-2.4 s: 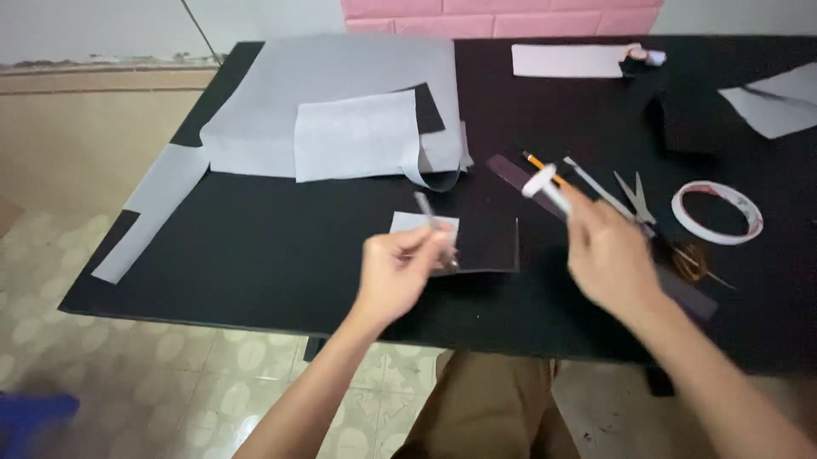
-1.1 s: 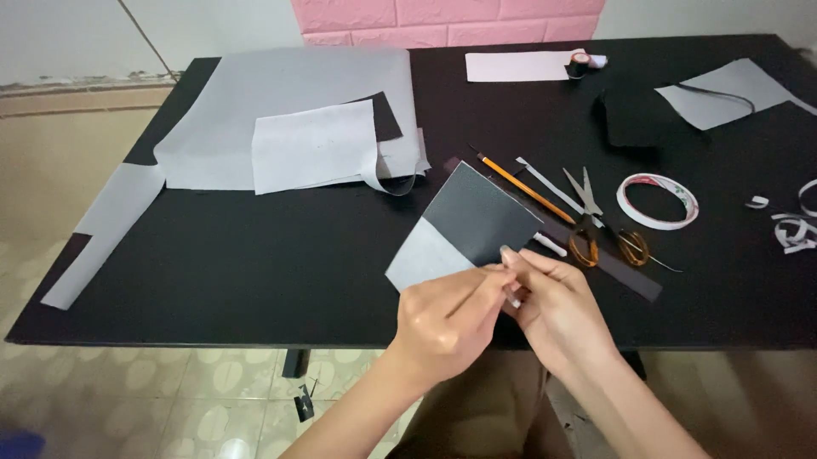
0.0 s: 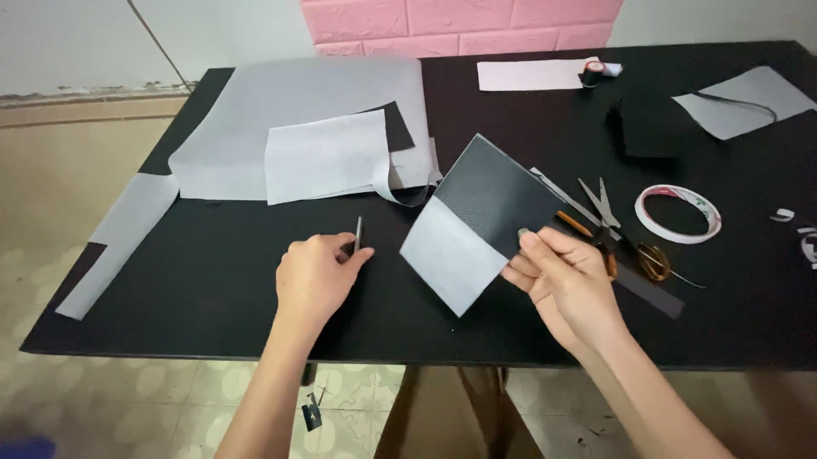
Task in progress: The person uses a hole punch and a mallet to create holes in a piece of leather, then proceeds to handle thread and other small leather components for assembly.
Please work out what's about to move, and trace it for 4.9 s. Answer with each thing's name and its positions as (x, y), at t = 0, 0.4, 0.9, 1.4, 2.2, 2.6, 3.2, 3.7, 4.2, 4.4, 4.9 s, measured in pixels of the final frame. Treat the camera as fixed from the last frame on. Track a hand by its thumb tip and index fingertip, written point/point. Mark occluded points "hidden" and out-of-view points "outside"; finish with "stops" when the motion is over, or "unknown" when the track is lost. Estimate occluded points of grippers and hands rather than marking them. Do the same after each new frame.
black and grey leather panel: (475, 227) (470, 255) (471, 275) (472, 272) (428, 289) stops
black leather scrap with grey back: (657, 128) (657, 128) (657, 128) (657, 128) (657, 128) (657, 128) (657, 128) (673, 63) (797, 142) stops
left hand: (365, 254)/(353, 240) (407, 237)/(410, 207) (417, 256)/(377, 298) (417, 254)/(434, 256) (405, 228)/(397, 204) (370, 178)/(378, 170) stops
right hand: (525, 242)/(514, 240) (521, 253)/(511, 262) (526, 264)/(533, 284) (519, 260)/(527, 284) (608, 231)/(606, 220) (672, 162)/(679, 149) (680, 167)/(672, 161) (732, 96)/(734, 57) (667, 132)/(664, 129) (666, 128)/(659, 133) (656, 145)/(649, 139)

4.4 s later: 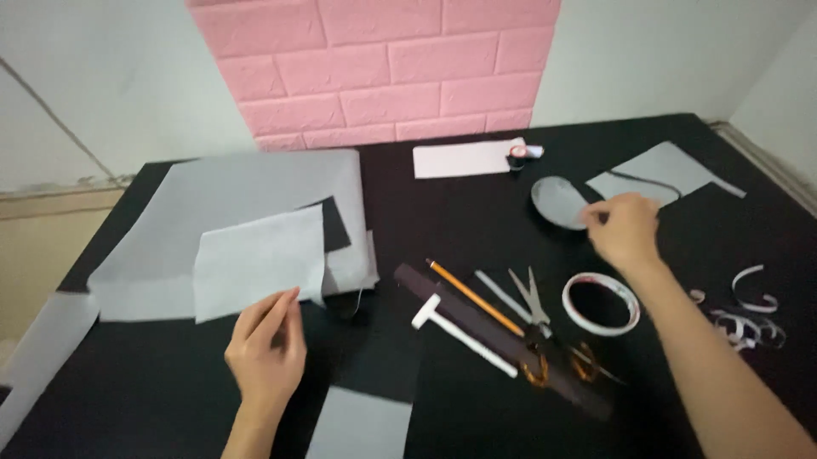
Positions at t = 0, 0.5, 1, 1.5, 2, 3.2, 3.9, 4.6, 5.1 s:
black and grey leather panel: (369, 402) (369, 402) (369, 402) (377, 412) (390, 373) (379, 359) (396, 370) stops
sewing needle with black thread: hidden hidden hidden (427, 242) (388, 298) (381, 312) (397, 322) (393, 324) (390, 322)
left hand: (291, 303)/(297, 290) (294, 302)/(299, 290) (306, 306)/(312, 295) (377, 373)/(357, 343) (388, 323)/(381, 279) (374, 320)/(386, 314) (375, 326)/(387, 323) stops
right hand: (588, 213)/(583, 217) (581, 228)/(576, 220) (560, 212)/(557, 211) (423, 258)/(415, 251) (405, 309)/(398, 309) (398, 316)/(397, 317) (411, 326)/(409, 340) (405, 327)/(409, 342) (403, 328)/(403, 339)

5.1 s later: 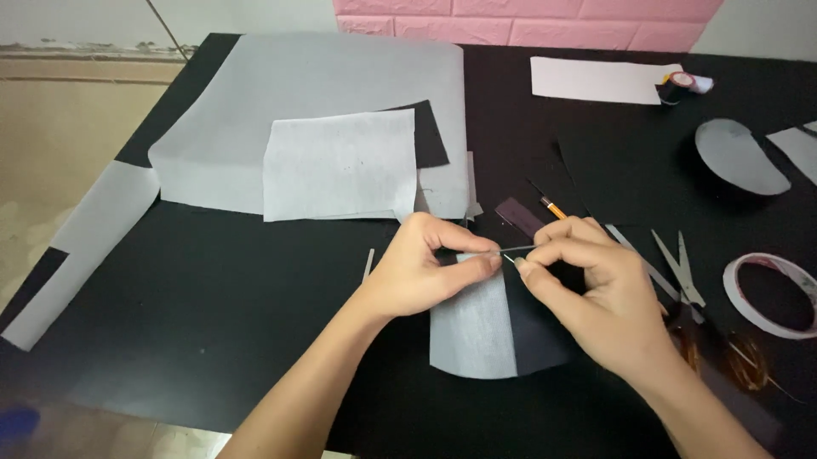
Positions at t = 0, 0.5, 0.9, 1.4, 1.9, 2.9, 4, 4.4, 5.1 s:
black and grey leather panel: (503, 315) (502, 310) (488, 301) (509, 278) (530, 234) (531, 225) (532, 234) (505, 275) (505, 279)
sewing needle with black thread: (509, 259) (509, 255) (507, 249) (513, 248) (510, 239) (512, 242) (508, 235) (505, 226) (505, 234)
left hand: (499, 260)/(512, 265) (494, 260)/(511, 255) (497, 254)/(502, 244) (503, 249)/(505, 259) (502, 237)/(501, 245) (500, 247)/(506, 243) (498, 245)/(505, 243) (495, 236)/(501, 237) (496, 245)/(500, 239)
right hand: (526, 270)/(524, 282) (525, 264)/(525, 280) (522, 258)/(522, 264) (528, 256)/(524, 259) (522, 244)/(520, 241) (527, 256)/(502, 257) (519, 258)/(502, 278) (546, 226)/(499, 249) (521, 255)/(503, 267)

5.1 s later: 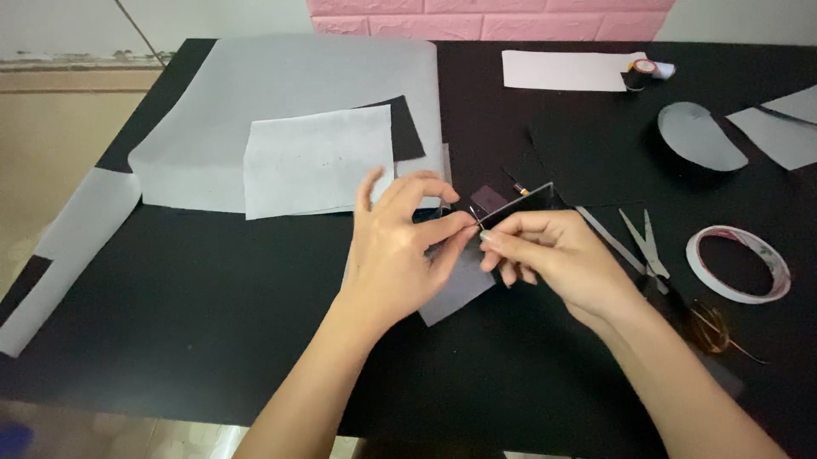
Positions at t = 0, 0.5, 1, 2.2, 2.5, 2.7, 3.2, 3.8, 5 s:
black and grey leather panel: (476, 261) (476, 264) (473, 272) (483, 313) (482, 309) (485, 310) (519, 317) (491, 287) (493, 297)
sewing needle with black thread: (476, 219) (476, 215) (477, 220) (512, 228) (500, 235) (504, 239) (627, 172) (547, 184) (509, 221)
left hand: (466, 229)/(469, 223) (469, 225)/(474, 221) (470, 231)/(475, 237) (507, 250)/(504, 256) (494, 233)/(496, 243) (492, 236)/(496, 245) (516, 272)/(519, 275) (480, 238)/(491, 236) (485, 257)/(497, 250)
right hand: (492, 238)/(476, 251) (485, 238)/(465, 243) (483, 241)/(467, 266) (517, 222)/(511, 227) (504, 233)/(497, 240) (507, 236)/(504, 246) (647, 143)/(621, 155) (557, 188)/(548, 186) (524, 228)/(514, 231)

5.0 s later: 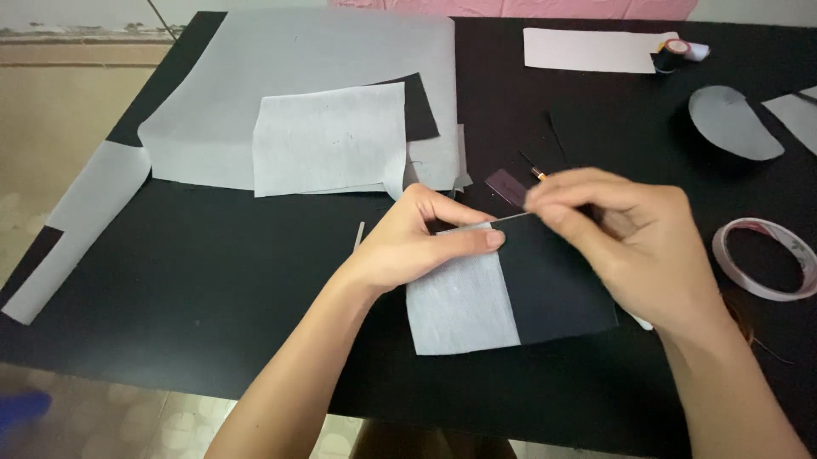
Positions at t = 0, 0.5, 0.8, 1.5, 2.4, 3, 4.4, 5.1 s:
black and grey leather panel: (507, 283) (500, 276) (497, 275) (495, 283) (482, 273) (492, 270) (514, 202) (504, 219)
sewing needle with black thread: (527, 204) (548, 189) (504, 227) (504, 229) (506, 218) (505, 218) (500, 204) (507, 219)
left hand: (501, 241)/(513, 234) (497, 234)/(505, 232) (497, 233)/(504, 236) (498, 235)/(509, 238) (490, 220)/(498, 219) (494, 213)/(491, 235) (477, 196)/(483, 216) (482, 194)/(485, 220)
right hand: (543, 212)/(532, 215) (558, 182)/(554, 188) (522, 237)/(523, 249) (519, 240)/(527, 257) (519, 227)/(525, 244) (520, 222)/(529, 238) (506, 223)/(491, 238) (586, 164)/(569, 170)

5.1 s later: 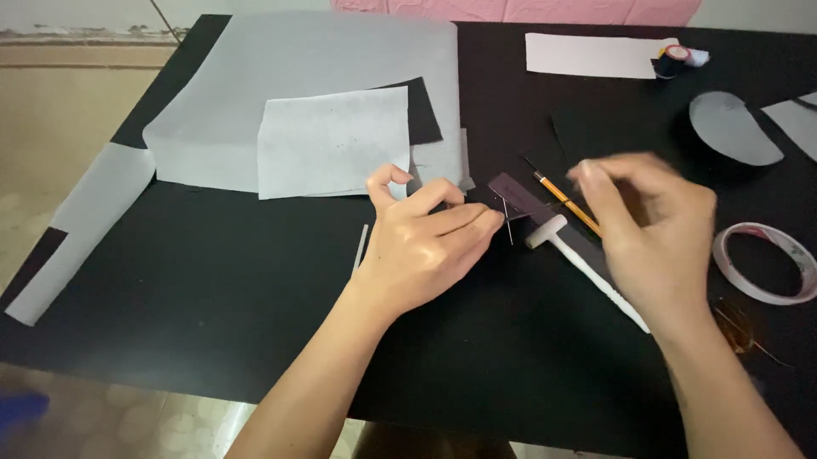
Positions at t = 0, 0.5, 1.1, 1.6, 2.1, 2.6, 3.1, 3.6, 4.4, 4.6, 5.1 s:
black and grey leather panel: (506, 222) (534, 247) (522, 237) (490, 277) (464, 309) stops
sewing needle with black thread: (508, 222) (521, 227) (619, 155) (619, 151) (602, 153) (492, 241) (509, 245) stops
black thread spool: (670, 61) (670, 61) (670, 61) (670, 61) (670, 61) (670, 61) (670, 61) (670, 61) (667, 66) (666, 67) (564, 123)
left hand: (483, 197)/(487, 224) (500, 220)/(503, 235) (508, 230)/(508, 243) (485, 228)/(494, 221) (492, 234)/(493, 208) (414, 154)/(414, 143) (410, 155)/(409, 148) (412, 154)/(415, 143) (410, 157)/(419, 151) (403, 147)/(411, 145) (423, 153)/(430, 154)
right hand: (586, 168)/(570, 174) (527, 221)/(523, 227) (628, 149)/(621, 153) (626, 143)/(625, 154) (608, 147)/(589, 159) (505, 240)/(508, 244) (529, 212)/(530, 209) (530, 215)/(524, 209) (677, 88)/(666, 29) (657, 98)/(653, 72) (555, 131)/(558, 110)

